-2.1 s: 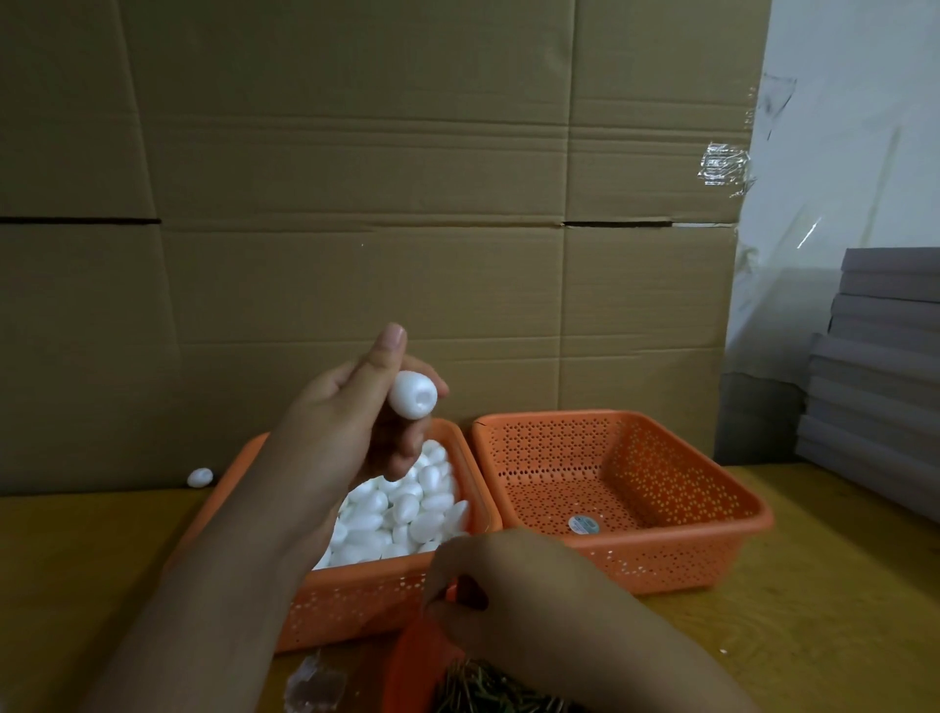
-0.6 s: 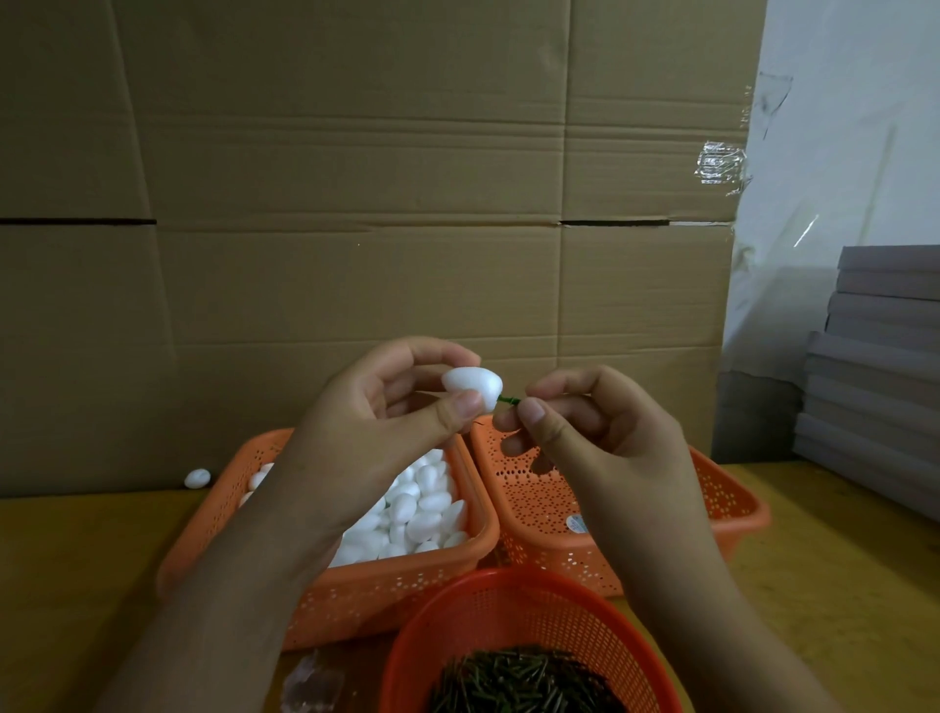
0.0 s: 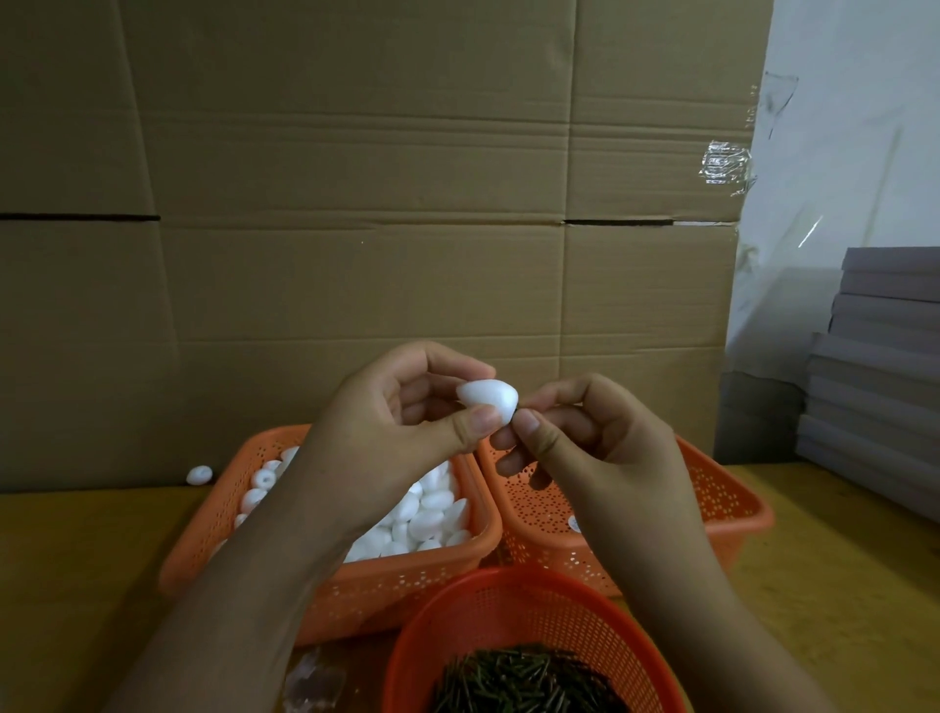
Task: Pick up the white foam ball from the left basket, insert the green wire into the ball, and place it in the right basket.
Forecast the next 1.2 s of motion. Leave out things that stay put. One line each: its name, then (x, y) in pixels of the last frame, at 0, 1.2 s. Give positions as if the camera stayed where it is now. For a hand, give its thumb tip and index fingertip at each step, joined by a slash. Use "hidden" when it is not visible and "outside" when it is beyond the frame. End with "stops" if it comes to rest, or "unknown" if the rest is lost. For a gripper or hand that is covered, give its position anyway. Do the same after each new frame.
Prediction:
white foam ball: (489, 400) (494, 381)
left hand: (496, 422)/(493, 380) (484, 381)/(507, 385)
right hand: (516, 417)/(517, 415) (502, 425)/(479, 442)

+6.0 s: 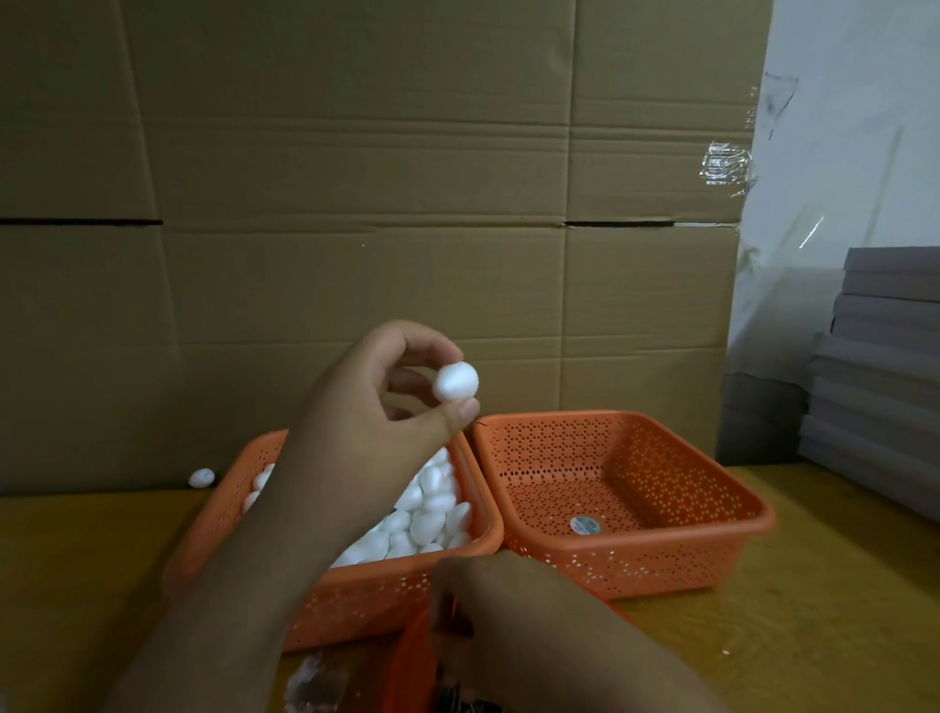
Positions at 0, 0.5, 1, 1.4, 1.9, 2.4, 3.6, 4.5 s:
white foam ball: hidden hidden hidden hidden hidden hidden (436, 348) (482, 390)
short green wire: hidden hidden hidden hidden hidden hidden (533, 368) (515, 394)

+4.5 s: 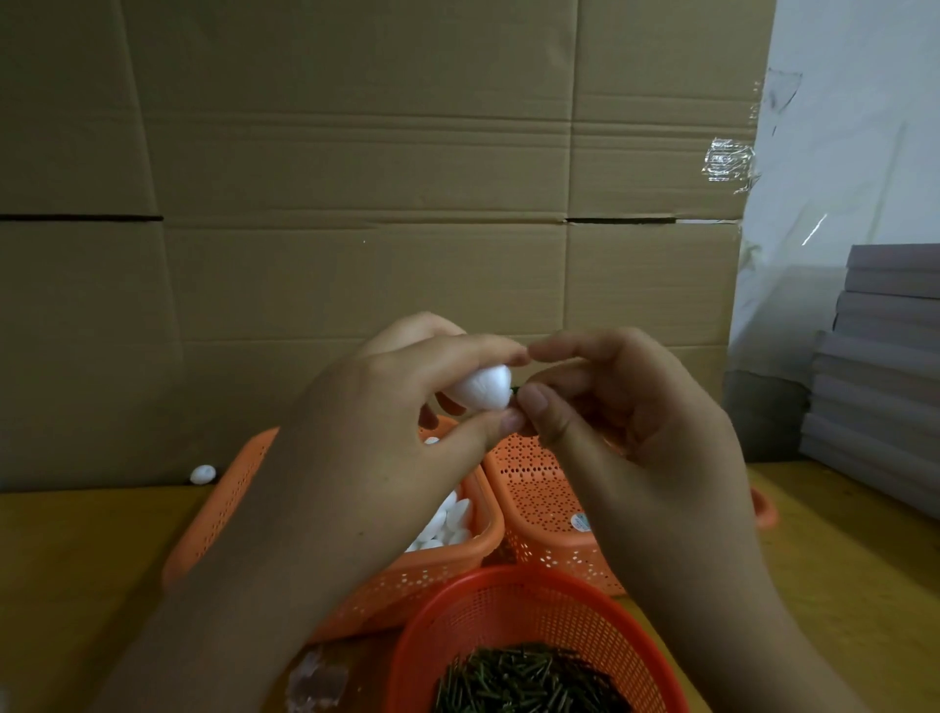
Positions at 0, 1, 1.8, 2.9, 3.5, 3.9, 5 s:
white foam ball: (483, 387) (487, 385) (503, 357) (506, 369) (566, 473) (599, 531) (599, 531)
short green wire: (515, 391) (528, 382) (534, 382) hidden hidden (581, 535) hidden
left hand: (532, 412)/(547, 345) (549, 415)/(529, 367) (528, 392)/(523, 317) (534, 388)/(533, 357) (424, 468)/(431, 470) unknown
right hand: (517, 392)/(525, 360) (540, 385)/(530, 398) (551, 387)/(522, 391) (535, 376)/(471, 387) (549, 483)/(541, 455) unknown

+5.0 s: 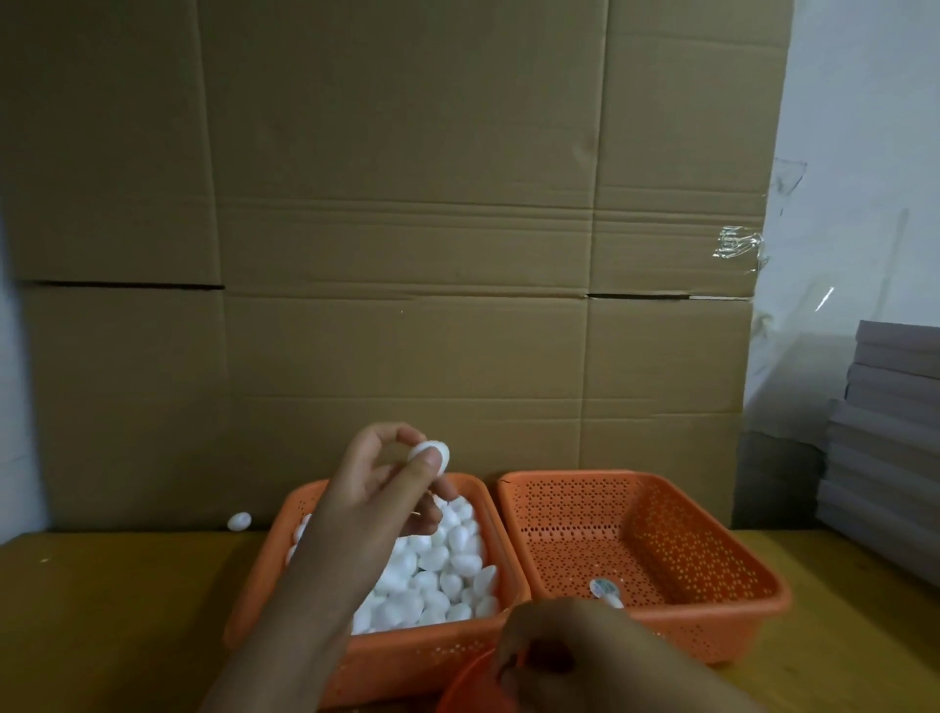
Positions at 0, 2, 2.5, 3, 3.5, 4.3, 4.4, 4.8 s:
white foam ball: hidden (449, 468) (455, 470) (449, 470) (455, 464) (398, 474) (402, 473) (432, 480)
short green wire: hidden (486, 471) (490, 472) (487, 475) (491, 480) (560, 434) (557, 435) (552, 439)

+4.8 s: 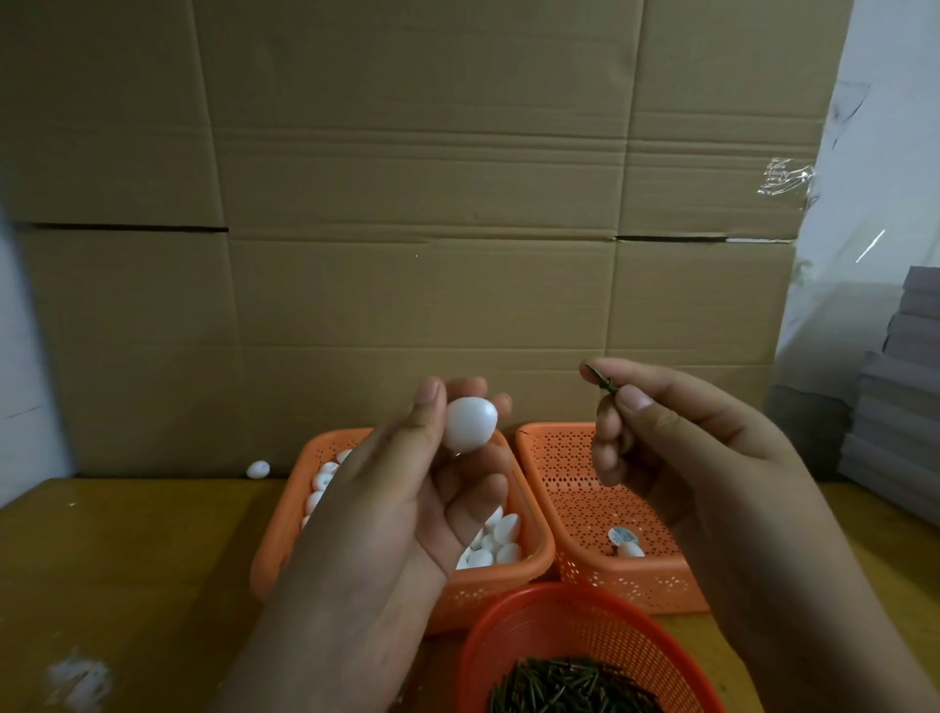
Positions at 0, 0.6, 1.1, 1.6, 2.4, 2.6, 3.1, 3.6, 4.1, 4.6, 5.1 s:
white foam ball: (468, 423) (460, 430) (468, 424) (476, 422) (498, 401) (496, 405) (497, 401) (516, 410) (619, 493) (611, 520) (603, 547)
short green wire: (602, 379) (572, 396) (514, 428) (506, 444) hidden hidden hidden hidden hidden hidden hidden
left hand: (438, 383)/(496, 387) (442, 395)/(483, 402) (436, 384)/(473, 390) (473, 401)/(502, 389) (514, 427)/(508, 372) (511, 432)/(504, 375) (507, 429)/(508, 371) (521, 444)/(530, 390) (404, 422)/(416, 391) (410, 522)/(412, 557) unknown
right hand: (630, 409)/(578, 374) (615, 427)/(558, 389) (535, 442)/(540, 440) (501, 456)/(497, 441) (502, 461)/(471, 470) (503, 461)/(468, 470) (505, 456)/(469, 440) (529, 428)/(483, 432) (604, 481)/(613, 492) (578, 542)/(572, 547) unknown

